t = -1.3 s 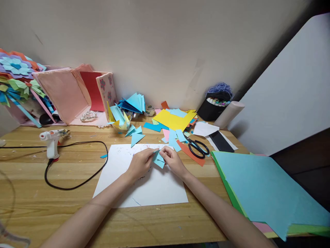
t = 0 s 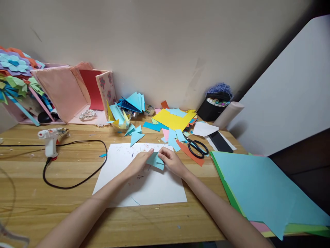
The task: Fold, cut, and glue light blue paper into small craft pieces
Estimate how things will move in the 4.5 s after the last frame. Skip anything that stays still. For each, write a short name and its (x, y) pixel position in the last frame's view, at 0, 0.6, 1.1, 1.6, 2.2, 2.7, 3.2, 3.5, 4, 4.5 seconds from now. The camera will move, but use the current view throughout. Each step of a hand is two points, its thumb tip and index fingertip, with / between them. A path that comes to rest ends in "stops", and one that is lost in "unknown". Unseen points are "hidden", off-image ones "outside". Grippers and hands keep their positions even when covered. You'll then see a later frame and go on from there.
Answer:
small folded light blue paper: (156, 161) (157, 164) (156, 165) (157, 164) (155, 156) (150, 163) (150, 163) (149, 162) stops
right hand: (159, 154)/(161, 158) (158, 155)/(160, 161) (156, 156)/(158, 162) (157, 154)/(162, 163) (158, 155)/(161, 161) (155, 166)/(154, 170) (154, 167)/(153, 169) (153, 164)/(151, 165) (152, 163)/(154, 165) (151, 160)/(155, 163)

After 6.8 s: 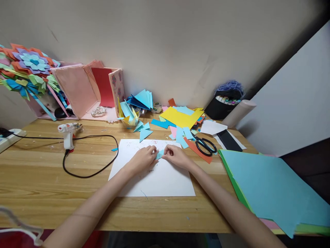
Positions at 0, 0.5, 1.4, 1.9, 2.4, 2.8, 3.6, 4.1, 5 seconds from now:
left hand: (157, 160)/(158, 155) (160, 159)/(157, 153) (160, 152)/(159, 153) (160, 152)/(163, 156) (161, 153)/(163, 153) (160, 155)/(163, 157) (160, 155)/(161, 159) (160, 153)/(160, 157) (161, 156)/(161, 160)

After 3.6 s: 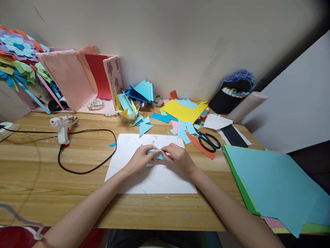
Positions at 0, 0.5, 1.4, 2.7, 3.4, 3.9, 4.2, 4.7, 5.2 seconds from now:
left hand: (161, 151)/(161, 155) (160, 149)/(160, 153) (161, 152)/(161, 156) (155, 148)/(155, 148) (153, 149)/(155, 153) stops
right hand: (164, 152)/(161, 154) (163, 150)/(161, 152) (162, 151)/(161, 153) (157, 147)/(156, 149) (157, 150)/(156, 152) (157, 150)/(158, 153) stops

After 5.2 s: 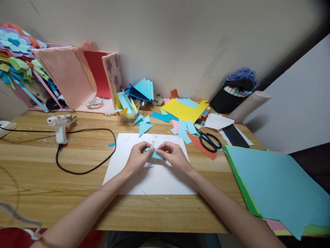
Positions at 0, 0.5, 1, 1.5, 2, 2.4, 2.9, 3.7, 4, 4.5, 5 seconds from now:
small folded light blue paper: (156, 154) (158, 154) (159, 164) (159, 165) (159, 160) (158, 157) (157, 153) (156, 154) (157, 159) (155, 166) (155, 166)
left hand: (155, 148)/(154, 151) (158, 150)/(157, 153) (159, 158)/(159, 161) (161, 159)/(159, 163) (160, 154)/(159, 159) (159, 152)/(159, 154) (156, 147)/(155, 154) (157, 147)/(157, 155) (155, 155)/(155, 160) (155, 163)/(154, 164) (156, 160)/(153, 165)
right hand: (157, 150)/(159, 152) (161, 148)/(160, 153) (162, 159)/(162, 162) (163, 160)/(162, 162) (162, 154)/(162, 156) (161, 152)/(161, 154) (160, 148)/(160, 150) (159, 149)/(158, 150) (159, 153)/(159, 154) (157, 159)/(156, 161) (157, 159)/(156, 161)

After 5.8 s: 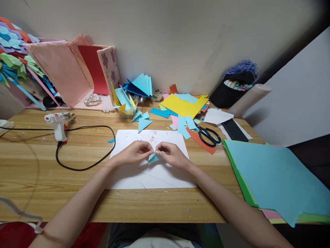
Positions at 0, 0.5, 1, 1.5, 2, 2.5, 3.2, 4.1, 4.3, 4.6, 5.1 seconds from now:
small folded light blue paper: (154, 158) (155, 153) (154, 154) (156, 156) (155, 152) (156, 155) (155, 153) (156, 143) (156, 145) (155, 146) (154, 144)
left hand: (155, 152)/(153, 156) (156, 149)/(152, 152) (158, 148)/(156, 152) (158, 147)/(156, 152) (156, 144)/(158, 147) (159, 147)/(158, 150) (158, 150)/(158, 151) (158, 144)/(157, 145) (159, 145)/(158, 146) (158, 144)/(157, 146) (155, 142)/(154, 143)
right hand: (156, 152)/(156, 153) (157, 148)/(156, 149) (158, 146)/(159, 147) (161, 150)/(155, 149) (163, 145)/(155, 143) (159, 148)/(158, 147) (159, 149)/(160, 152) (160, 143)/(159, 141) (161, 144)/(158, 142) (160, 146)/(155, 144) (161, 146)/(154, 141)

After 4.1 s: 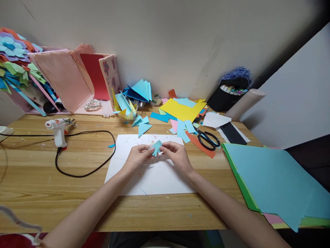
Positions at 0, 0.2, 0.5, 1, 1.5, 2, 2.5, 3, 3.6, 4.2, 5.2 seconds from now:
small folded light blue paper: (157, 147) (157, 150) (156, 151) (154, 148) (157, 149) (156, 152) (154, 151) (157, 150) (156, 150) (157, 159) (158, 152)
left hand: (158, 148)/(158, 149) (159, 149)/(158, 151) (159, 149)/(157, 150) (156, 147)/(154, 148) (158, 149)/(158, 150) (159, 151)/(157, 153) (159, 150)/(155, 153) (150, 139)/(159, 145) (159, 149)/(156, 141) (158, 158)/(159, 141) (158, 154)/(158, 142)
right hand: (160, 148)/(159, 145) (162, 148)/(158, 147) (161, 151)/(155, 148) (161, 151)/(154, 145) (160, 150)/(160, 152) (161, 149)/(161, 151) (158, 150)/(159, 155) (166, 155)/(159, 154) (161, 148)/(161, 150) (156, 153)/(158, 152) (161, 151)/(161, 149)

